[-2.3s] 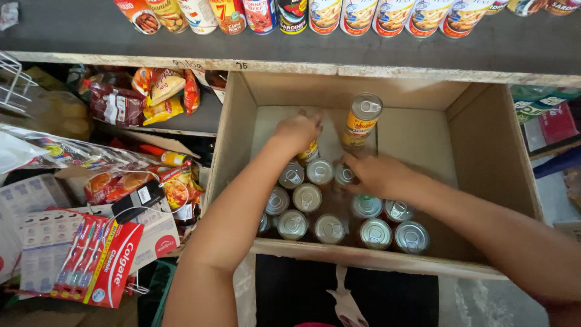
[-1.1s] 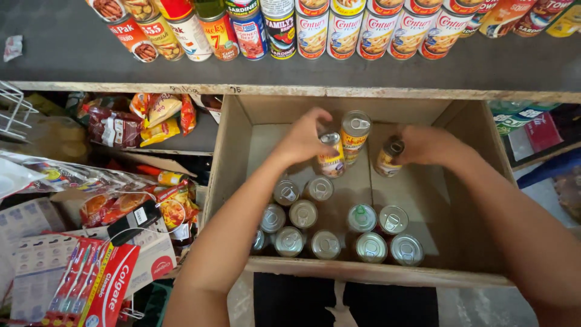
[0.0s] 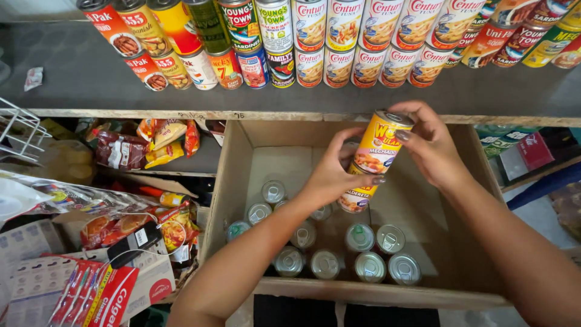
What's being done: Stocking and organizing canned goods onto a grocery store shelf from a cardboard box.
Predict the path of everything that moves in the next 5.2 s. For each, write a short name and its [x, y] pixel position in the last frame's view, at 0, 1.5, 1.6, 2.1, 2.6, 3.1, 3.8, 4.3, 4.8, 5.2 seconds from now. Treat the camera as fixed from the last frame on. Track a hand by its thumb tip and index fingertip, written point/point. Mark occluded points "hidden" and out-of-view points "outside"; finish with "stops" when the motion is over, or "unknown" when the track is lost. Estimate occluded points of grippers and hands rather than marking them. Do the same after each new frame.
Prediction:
yellow Wow Ulam caldereta can: [360, 189] [457, 78] [457, 78] [464, 73] [459, 72] [456, 64] [450, 66] stops
yellow Wow Ulam mechado can: [381, 142] [502, 26] [503, 24] [506, 20] [505, 21] [503, 9] outside stops
yellow can with green band: [348, 151] [348, 151] [348, 151] [348, 151] [348, 151] [348, 151] [348, 151] [346, 156] [362, 136] [509, 34]
yellow Wow Ulam afritada can: [343, 175] [343, 175] [343, 175] [343, 175] [343, 175] [343, 175] [343, 175] [342, 175] [356, 168] [456, 95]
left hand: [376, 184]/[363, 131] [474, 78]/[464, 42] [478, 75]/[460, 46] [482, 65]/[464, 36] [473, 92]/[460, 78] [474, 91]/[463, 64] [319, 169]/[316, 155] [338, 184]/[331, 164] [357, 167]/[339, 146] [472, 82]/[460, 42]
right hand: [397, 134]/[393, 110] [458, 93]/[487, 70] [459, 90]/[488, 73] [463, 82]/[490, 69] [469, 92]/[486, 74] [463, 92]/[478, 66] [367, 178]/[370, 159] [340, 183]/[345, 162] [359, 173]/[352, 147] [455, 97]/[467, 69]

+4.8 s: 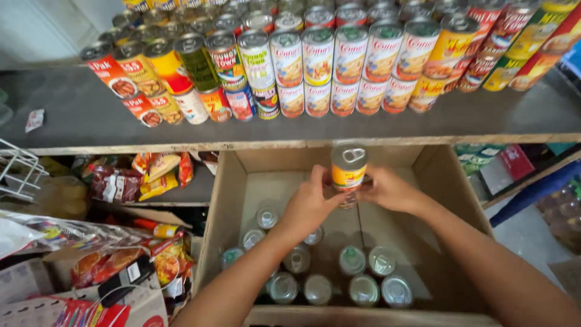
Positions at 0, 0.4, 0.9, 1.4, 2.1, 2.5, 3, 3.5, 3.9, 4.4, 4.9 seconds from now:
yellow can with green band: [349, 166] [460, 77] [497, 60] [496, 50] [489, 39] [488, 45] stops
yellow Wow Ulam afritada can: [348, 195] [428, 126] [469, 108] [465, 93] [459, 84] [458, 99] stops
yellow Wow Ulam can: [267, 218] [267, 218] [267, 218] [267, 218] [267, 218] [267, 218] [268, 222] [270, 226] [305, 218] [314, 217] [319, 218]
yellow and orange label can: [313, 235] [313, 235] [313, 235] [313, 235] [313, 235] [313, 235] [313, 235] [298, 240] [332, 210] [329, 208] [316, 208]
left hand: [348, 194]/[330, 175] [439, 115]/[424, 82] [481, 94]/[467, 69] [478, 106]/[465, 93] [469, 105]/[461, 86] [400, 168]/[406, 140] [283, 233]/[281, 216] [282, 220]/[279, 212] [311, 212]/[316, 196] [284, 220]/[281, 204] [268, 234]/[271, 229]
right hand: [351, 199]/[343, 176] [430, 126]/[437, 102] [476, 105]/[507, 75] [500, 97]/[485, 95] [464, 105]/[478, 85] [461, 106]/[467, 93] [328, 233]/[309, 210] [314, 255]/[297, 236] [340, 214]/[335, 196] [340, 216]/[334, 191] [328, 228]/[311, 210]

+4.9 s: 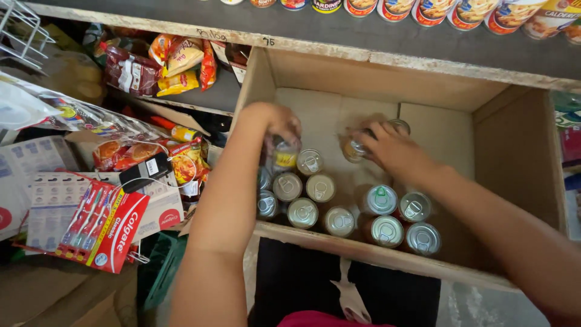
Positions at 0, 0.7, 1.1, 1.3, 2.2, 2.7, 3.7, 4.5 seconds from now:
yellow Wow Ulam can: [357, 146] [373, 141] [408, 102] [400, 119] [380, 135] [381, 124] [437, 40] outside
yellow Wow Ulam can: [284, 154] [331, 103] [362, 153] [363, 152] [362, 162] [363, 160] [441, 105] outside
left hand: [294, 153]/[296, 148] [339, 112]/[331, 81] [368, 167]/[370, 132] [368, 168]/[363, 133] [357, 162]/[364, 142] [363, 156]/[361, 136] [426, 94]/[429, 62] outside
right hand: [365, 159]/[351, 135] [376, 154]/[379, 125] [408, 111]/[429, 81] [405, 121]/[418, 89] [394, 147]/[381, 104] [373, 161]/[370, 134] [433, 105]/[445, 62] outside

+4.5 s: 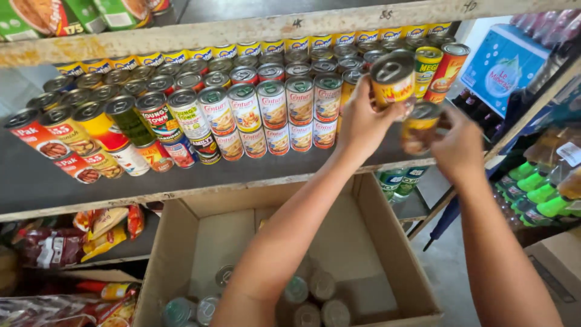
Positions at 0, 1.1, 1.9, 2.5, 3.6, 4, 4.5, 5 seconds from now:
yellow Wow Ulam can: [394, 82] [437, 88] [424, 89] [407, 85] hidden hidden hidden hidden
yellow Wow Ulam can: [419, 127] [420, 127] [413, 121] [399, 114] hidden hidden hidden hidden
red label can: [322, 284] [322, 284] [322, 284] [322, 284] [321, 287] [320, 289] [304, 235] [288, 231]
can with green-marked lid: [296, 290] [296, 290] [296, 290] [296, 290] [296, 290] [304, 290] [303, 292] [256, 245]
left hand: [406, 103]/[387, 80] [420, 137]/[408, 111] [408, 138]/[397, 120] [404, 137]/[388, 114] [287, 318]/[288, 281] [313, 309]/[307, 279] [317, 305]/[313, 283] [268, 260]/[271, 237]
right hand: [418, 131]/[426, 109] [437, 94]/[444, 66] [408, 129]/[423, 112] [396, 124]/[407, 106] [331, 298]/[307, 273] [327, 313]/[323, 295] [313, 245]/[303, 226] [307, 260]/[310, 250]

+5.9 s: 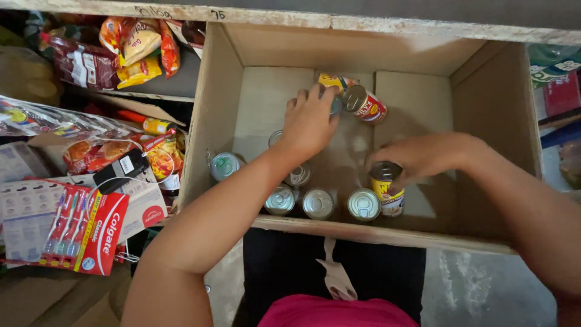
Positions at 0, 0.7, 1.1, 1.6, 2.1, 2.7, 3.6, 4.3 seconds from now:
yellow and orange label can: [334, 84] [345, 70] [346, 70] [349, 78] [355, 84] [336, 73] [342, 66] [342, 66]
red label can: [365, 104] [366, 91] [365, 92] [357, 97] [361, 108] [365, 104] [367, 78] [364, 81]
can with green-marked lid: [334, 106] [344, 103] [344, 103] [344, 103] [344, 103] [344, 103] [338, 112] [343, 95]
yellow label can with silver lid: [388, 188] [370, 117] [370, 117] [370, 117] [370, 117] [370, 117] [370, 117] [374, 109]
left hand: [336, 119]/[335, 89] [323, 74]/[324, 61] [347, 77]/[334, 54] [344, 84]/[337, 69] [342, 88]/[341, 60] [328, 79]/[325, 47] [343, 107]/[338, 95] [333, 83]/[330, 66]
right hand: [392, 197]/[365, 177] [387, 111]/[377, 87] [383, 115]/[367, 83] [378, 116]/[353, 90] [377, 127]/[355, 89] [367, 116]/[373, 90] [364, 108]/[371, 86] [367, 120]/[375, 88]

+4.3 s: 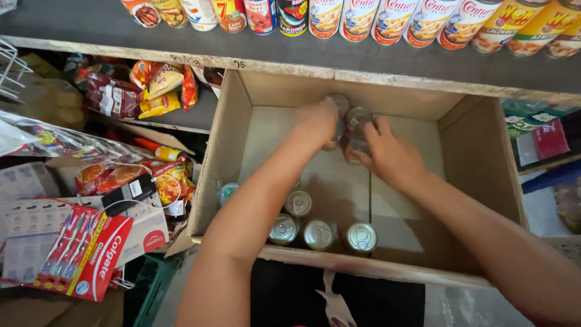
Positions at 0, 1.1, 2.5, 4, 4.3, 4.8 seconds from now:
can with green-marked lid: [333, 134] [314, 128] stops
yellow label can with silver lid: [357, 150] [339, 140] stops
dark red label pull-tab can: hidden [280, 174] [315, 146] stops
dark label can with gold lid: [298, 203] [309, 206] [341, 156] stops
orange label pull-tab can: [361, 237] [361, 237] [331, 183] [321, 171] stops
yellow label pull-tab can: [318, 234] [318, 234] [318, 234] [373, 164] [368, 162] [373, 158]
yellow-orange can with silver lid: [282, 228] [282, 228] [276, 226] [290, 137] stops
dark blue label can: [259, 203] [259, 203] [259, 203] [274, 224] [272, 205] [299, 159]
left hand: [328, 120]/[325, 105] [287, 189]/[299, 179] [262, 221]/[283, 200] [294, 223]/[288, 208] [284, 209]/[291, 190] [261, 178]/[257, 156]
right hand: [356, 157]/[364, 127] [331, 222]/[318, 201] [339, 203]/[319, 175] [383, 181]/[381, 150] [363, 162]/[378, 135] [328, 207]/[321, 188]

